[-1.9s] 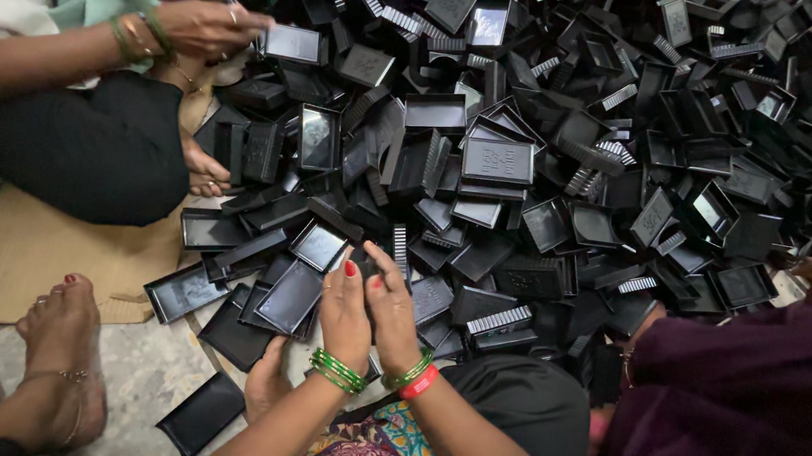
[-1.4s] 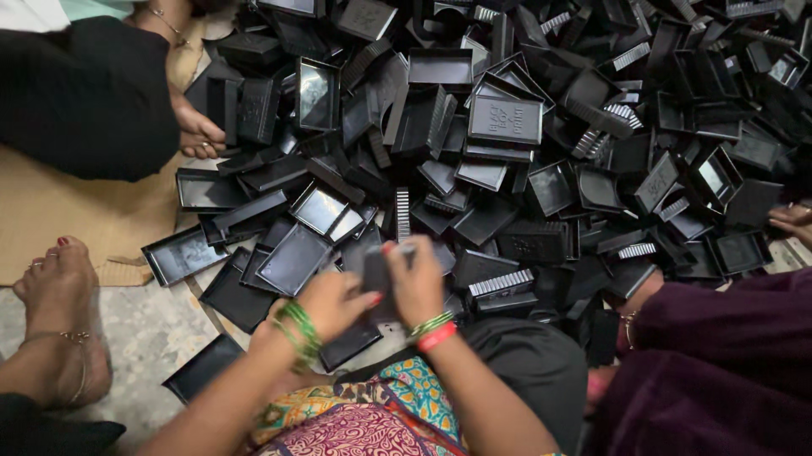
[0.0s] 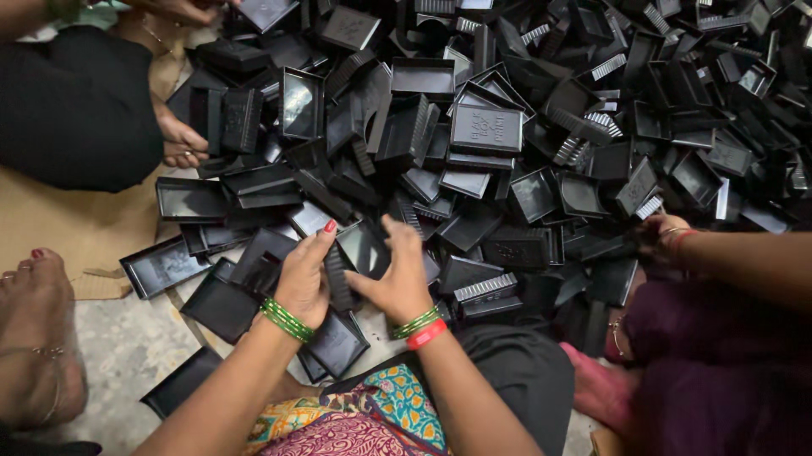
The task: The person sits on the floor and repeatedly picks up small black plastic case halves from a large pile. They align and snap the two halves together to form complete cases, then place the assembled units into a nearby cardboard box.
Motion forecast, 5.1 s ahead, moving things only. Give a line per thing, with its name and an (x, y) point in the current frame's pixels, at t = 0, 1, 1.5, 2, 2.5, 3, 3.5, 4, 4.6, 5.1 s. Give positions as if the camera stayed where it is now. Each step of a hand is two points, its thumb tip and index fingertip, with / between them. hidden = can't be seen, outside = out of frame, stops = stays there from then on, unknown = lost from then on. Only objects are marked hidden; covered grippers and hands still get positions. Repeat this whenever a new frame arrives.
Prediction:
black ribbed case half: (335, 272) (344, 256) (350, 259) (323, 337) (336, 353) stops
black plastic case half: (364, 250) (353, 261) (356, 262) (326, 334) (326, 352) stops
black ribbed case half: (406, 213) (406, 213) (406, 213) (406, 213) (389, 211) (338, 220) (350, 229) (354, 228) (363, 227) (373, 227)
black plastic case half: hidden hidden hidden hidden (281, 246) (309, 239) (330, 233) (341, 238) (354, 237) (362, 238)
left hand: (329, 229)/(341, 234) (330, 235)/(335, 221) (335, 233)/(339, 217) (314, 296)/(297, 304) (279, 255)/(260, 253) (311, 226)/(326, 231) (314, 233)/(333, 220) (331, 241)/(331, 213) (346, 245)/(342, 213) (365, 263)/(351, 213)
right hand: (351, 273)/(389, 217) (349, 255)/(354, 216) (377, 241)/(351, 219) (333, 286)/(350, 293) (377, 229)/(402, 201) (357, 249)/(363, 228) (340, 261)/(365, 208) (355, 262)/(375, 213) (360, 265)/(381, 212) (364, 276)/(393, 208)

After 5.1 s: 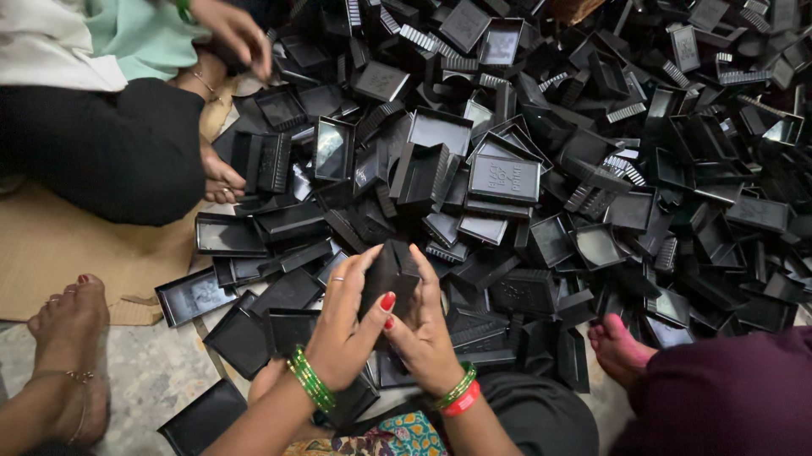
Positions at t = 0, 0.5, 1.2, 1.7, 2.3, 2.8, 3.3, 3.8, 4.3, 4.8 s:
black ribbed case half: (397, 276) (378, 279) (378, 293) (381, 300) (377, 303) (393, 303) (385, 295) (371, 307) (314, 427) (314, 427)
black plastic case half: (382, 276) (372, 279) (373, 292) (374, 299) (369, 300) (379, 303) (379, 295) (372, 308) (314, 427) (314, 427)
black ribbed case half: (292, 332) (292, 332) (292, 332) (292, 332) (292, 332) (292, 332) (292, 332) (289, 331) (288, 331) (292, 287)
black embossed case half: hidden hidden hidden hidden hidden hidden hidden hidden (408, 317) (424, 306)
left hand: (384, 301)/(373, 252) (348, 272)/(371, 259) (369, 268)/(383, 273) (368, 261)/(388, 285) (352, 254)/(369, 262) (361, 260)/(386, 272) (362, 268)/(379, 270) (364, 274)/(333, 293) (274, 351)/(265, 280) (283, 310)/(265, 264)
right hand: (382, 315)/(413, 248) (385, 308)/(388, 263) (370, 321)/(399, 245) (368, 320)/(385, 256) (361, 331)/(392, 258) (376, 328)/(400, 250) (370, 318)/(396, 252) (384, 304)/(380, 288) (352, 351)/(366, 347) (357, 315)/(357, 301)

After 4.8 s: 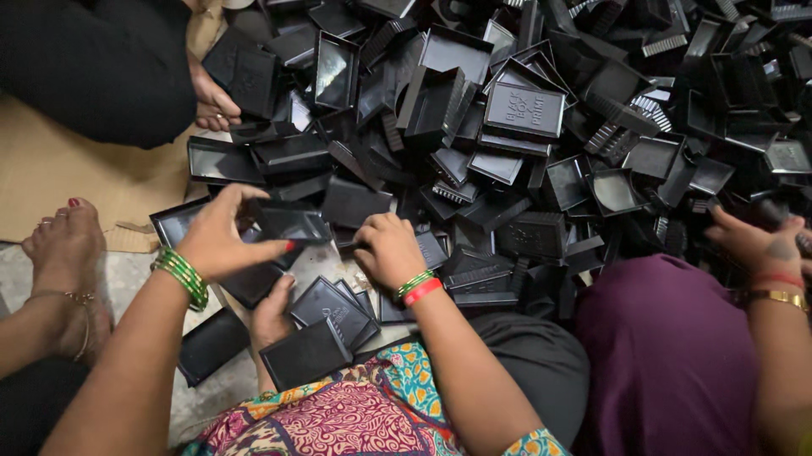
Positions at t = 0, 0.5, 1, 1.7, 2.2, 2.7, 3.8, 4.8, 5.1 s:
black ribbed case half: (330, 312) (330, 312) (330, 312) (330, 312) (330, 312) (330, 312) (330, 312) (334, 339) (328, 338)
black ribbed case half: (304, 355) (304, 355) (304, 355) (304, 355) (304, 355) (304, 355) (324, 348) (350, 315) (350, 303)
black plastic case half: (304, 355) (304, 355) (304, 355) (304, 355) (304, 355) (304, 355) (324, 348) hidden hidden
black ribbed case half: (292, 223) (307, 218) (375, 197) (367, 226) (373, 232) (373, 235) (414, 238) (353, 303) (357, 287)
black embossed case half: (425, 251) (404, 230) (443, 213) (377, 227) (381, 233) (379, 236) (415, 239) (354, 302) (359, 285)
left hand: (284, 247)/(264, 200) (315, 212)/(296, 182) (369, 197)/(367, 195) (353, 187)/(381, 198) (366, 187)/(381, 211) (351, 181)/(390, 200) (328, 385)/(299, 319) (324, 286)/(296, 264) (322, 247)/(338, 261)
right hand: (357, 256)/(358, 243) (424, 201)/(408, 197) (448, 199)/(434, 185) (376, 219)/(391, 177) (381, 227)/(389, 189) (386, 219)/(390, 181) (427, 230)/(422, 208) (376, 281)/(383, 265) (388, 258)/(376, 261)

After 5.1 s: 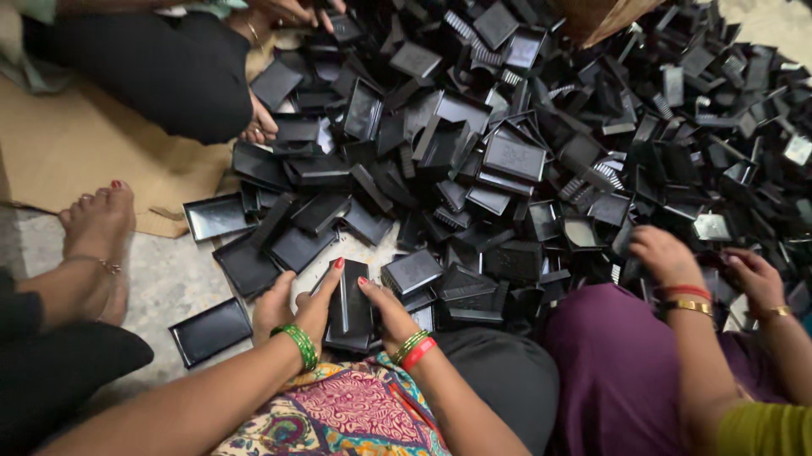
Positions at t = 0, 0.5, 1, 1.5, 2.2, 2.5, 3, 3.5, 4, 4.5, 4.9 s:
black plastic case half: hidden hidden hidden (290, 231) (286, 208) (356, 237) (363, 232) (258, 154) (285, 173) (370, 235) (365, 240)
black ribbed case half: (412, 272) (412, 272) (412, 272) (399, 277) (394, 230) (362, 244) (385, 240) (388, 267) hidden hidden hidden
black plastic case half: hidden hidden hidden hidden hidden (320, 211) (320, 211) (320, 211) (307, 230) (391, 230) (373, 238)
left hand: (321, 260)/(331, 278) (179, 82)/(115, 86) (181, 159)/(134, 143) (311, 229)/(281, 215) (307, 220)/(265, 201) (350, 223)/(364, 231) (338, 202)/(362, 222) (207, 114)/(249, 131) (271, 141)/(285, 154) (358, 213)/(377, 224) (346, 220)/(369, 232)
right hand: (380, 279)/(366, 282) (592, 234)/(577, 220) (227, 282)/(197, 248) (408, 301)/(412, 255) (389, 237)/(393, 211) (356, 242)/(374, 208) (386, 238)/(388, 208) (379, 287)/(395, 255) (324, 242)/(303, 211) (379, 241)/(391, 210) (360, 249)/(384, 214)

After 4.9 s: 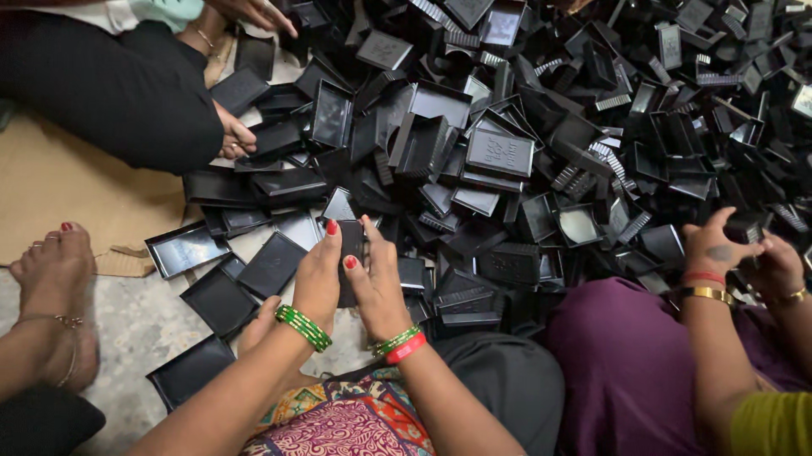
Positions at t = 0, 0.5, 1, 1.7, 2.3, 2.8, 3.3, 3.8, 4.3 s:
black plastic case half: (346, 257) (360, 268) (349, 343) (349, 343) (349, 343) (349, 343) hidden hidden hidden
black plastic case half: (354, 257) (361, 268) (349, 343) (349, 343) (349, 343) (349, 343) hidden hidden hidden
black embossed case half: (272, 265) (272, 265) (272, 265) (311, 230) (378, 252) (355, 285) (331, 322) (323, 319) (323, 319)
black plastic case half: hidden hidden (399, 273) (392, 258) (407, 245) (364, 285) (332, 322) (323, 319) (323, 319)
black plastic case half: hidden hidden hidden hidden hidden hidden (396, 305) (385, 290) (386, 260)
glossy black case half: (299, 229) (299, 229) (299, 229) (299, 229) (299, 229) (299, 229) (299, 229) (296, 234) (359, 258)
left hand: (328, 232)/(356, 239) (350, 247)/(341, 248) (327, 309)/(311, 315) (302, 224)/(308, 210) (361, 259)/(351, 229) (346, 261)/(323, 280) (343, 311)/(306, 308) (324, 249)/(260, 232) (348, 297)/(344, 239)
right hand: (347, 261)/(370, 219) (376, 242)/(383, 225) (355, 292)/(373, 270) (368, 281)/(394, 238) (382, 240)/(378, 214) (350, 292)/(361, 278) (336, 339)/(351, 309) (381, 307)/(408, 277) (390, 254)/(401, 246)

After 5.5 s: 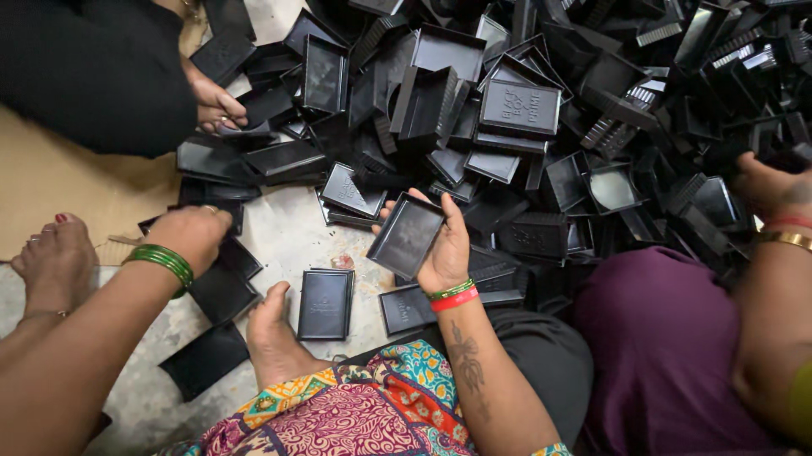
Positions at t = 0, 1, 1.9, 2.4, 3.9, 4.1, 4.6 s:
black plastic case half: (406, 237) (388, 244) (351, 253) (293, 279) hidden hidden hidden
black plastic case half: (222, 218) (367, 243) (351, 253) (293, 279) hidden hidden hidden
black ribbed case half: (186, 232) (186, 232) (186, 232) (183, 225) (323, 215) (325, 214) (314, 219)
black embossed case half: hidden hidden hidden hidden (360, 241) (352, 244) (338, 245)
left hand: (215, 233)/(225, 225) (385, 256)/(361, 219) (354, 225)/(330, 243) (231, 236)/(206, 214) (303, 204)/(321, 205) (312, 211)/(319, 210) (309, 204)/(323, 206)
right hand: (449, 195)/(411, 190) (418, 211)/(383, 206) (378, 233)/(371, 251) (347, 265)/(363, 270) (367, 223)/(373, 212) (361, 229)/(367, 222) (325, 277)/(352, 207)

